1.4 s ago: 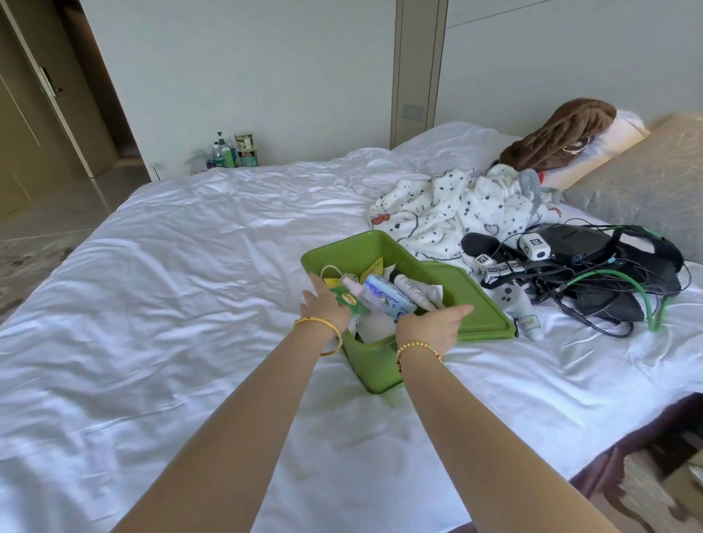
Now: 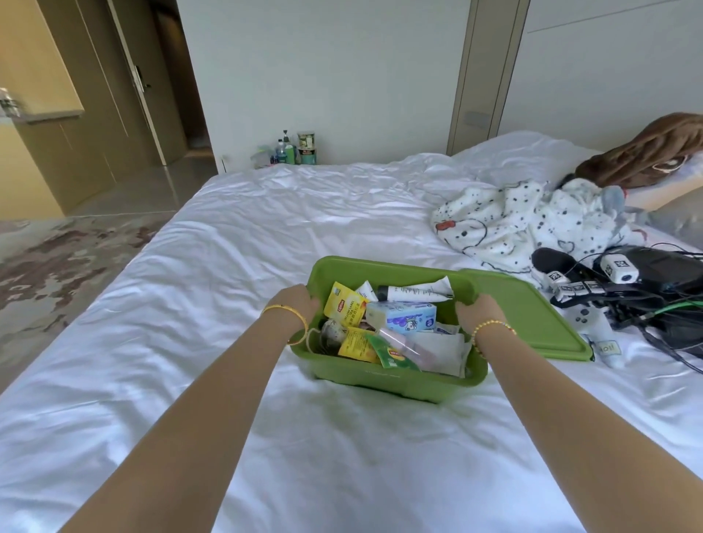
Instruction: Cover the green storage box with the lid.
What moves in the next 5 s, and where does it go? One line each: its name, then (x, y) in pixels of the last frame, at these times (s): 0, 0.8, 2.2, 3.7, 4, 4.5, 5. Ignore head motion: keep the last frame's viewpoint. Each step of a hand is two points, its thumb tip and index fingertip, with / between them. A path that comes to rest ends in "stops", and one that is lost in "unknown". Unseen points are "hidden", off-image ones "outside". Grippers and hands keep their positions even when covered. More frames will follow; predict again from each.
green plastic storage box: (390, 332) (310, 351) (309, 357) (309, 357) (315, 364) (312, 301) (310, 283)
green plastic lid: (529, 314) (529, 314) (513, 303) (305, 314) (313, 312) (310, 254) (309, 249)
left hand: (310, 296)/(302, 309) (343, 349)/(313, 359) (374, 302)/(365, 281) (289, 352)/(293, 327) (232, 331)/(208, 341) (223, 257)/(225, 279) (246, 254)/(248, 254)
right hand: (461, 306)/(464, 310) (386, 323)/(382, 294) (497, 292)/(492, 272) (375, 324)/(385, 312) (389, 311)/(398, 325) (385, 250)/(386, 278) (364, 250)/(365, 262)

